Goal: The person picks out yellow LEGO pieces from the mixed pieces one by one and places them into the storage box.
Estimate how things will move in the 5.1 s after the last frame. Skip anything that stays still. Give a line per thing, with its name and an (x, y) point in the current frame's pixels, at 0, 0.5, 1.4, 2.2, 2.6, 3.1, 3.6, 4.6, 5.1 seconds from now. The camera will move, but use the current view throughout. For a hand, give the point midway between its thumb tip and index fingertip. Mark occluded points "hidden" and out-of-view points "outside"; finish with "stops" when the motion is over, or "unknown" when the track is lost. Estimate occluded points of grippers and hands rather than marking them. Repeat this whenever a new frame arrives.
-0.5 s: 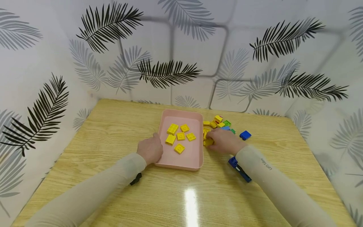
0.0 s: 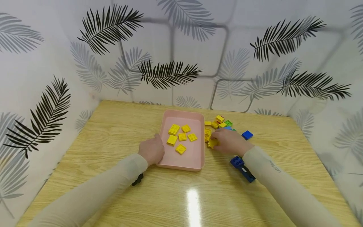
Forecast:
yellow square LEGO brick: (213, 143) (221, 138) (192, 138) (186, 144) stops
right hand: (210, 142) (213, 137) (191, 139) (187, 143) (193, 139) (208, 132) (215, 135) (215, 141) (214, 143)

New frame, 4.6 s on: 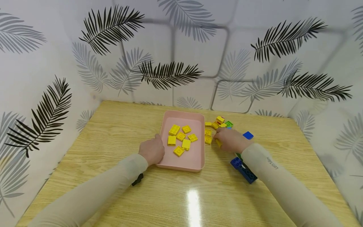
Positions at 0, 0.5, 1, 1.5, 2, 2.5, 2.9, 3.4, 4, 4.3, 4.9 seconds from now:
yellow square LEGO brick: (218, 143) (218, 144) (212, 139) (200, 129) (193, 121) (192, 122) (195, 125) stops
right hand: (215, 142) (214, 143) (209, 138) (197, 129) (191, 122) (191, 123) (192, 122) (208, 119) (222, 120) (220, 119) (217, 120)

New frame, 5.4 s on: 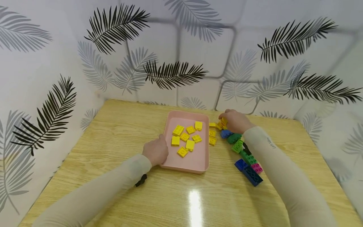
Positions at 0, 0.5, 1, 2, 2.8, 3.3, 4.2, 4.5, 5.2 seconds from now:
small yellow LEGO brick: (223, 120) (215, 119) (199, 127) (202, 134) stops
small yellow LEGO brick: (227, 126) (227, 126) (227, 126) (227, 126) (227, 126) (226, 126) (226, 123) (219, 121) (191, 138)
right hand: (221, 121) (211, 120) (197, 127) (208, 125) (221, 126) (221, 126) (220, 123) (214, 122) (189, 138)

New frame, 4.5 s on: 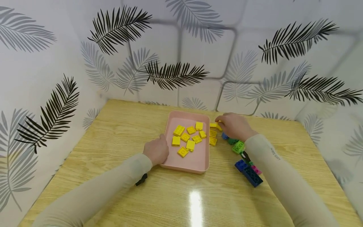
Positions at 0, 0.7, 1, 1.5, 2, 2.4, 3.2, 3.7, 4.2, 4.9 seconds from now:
small yellow LEGO brick: (220, 122) (192, 138) (181, 144) (174, 149) stops
right hand: (215, 123) (190, 139) (181, 143) (174, 147) (182, 143) (201, 128) (215, 126) stops

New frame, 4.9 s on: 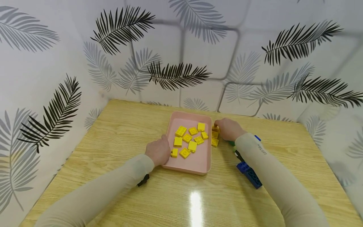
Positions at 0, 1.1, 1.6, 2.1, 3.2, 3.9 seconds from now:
yellow square LEGO brick: (217, 128) (205, 131) (189, 141) (184, 145) stops
right hand: (216, 128) (204, 129) (188, 140) (184, 143) (197, 133) (216, 130)

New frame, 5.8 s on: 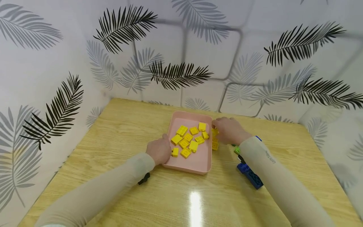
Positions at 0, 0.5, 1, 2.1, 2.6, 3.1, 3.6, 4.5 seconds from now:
small yellow LEGO brick: (215, 132) (199, 141) (191, 154) (190, 162) stops
right hand: (213, 131) (198, 141) (190, 153) (191, 156) (209, 137) (212, 143) (212, 148) (217, 146)

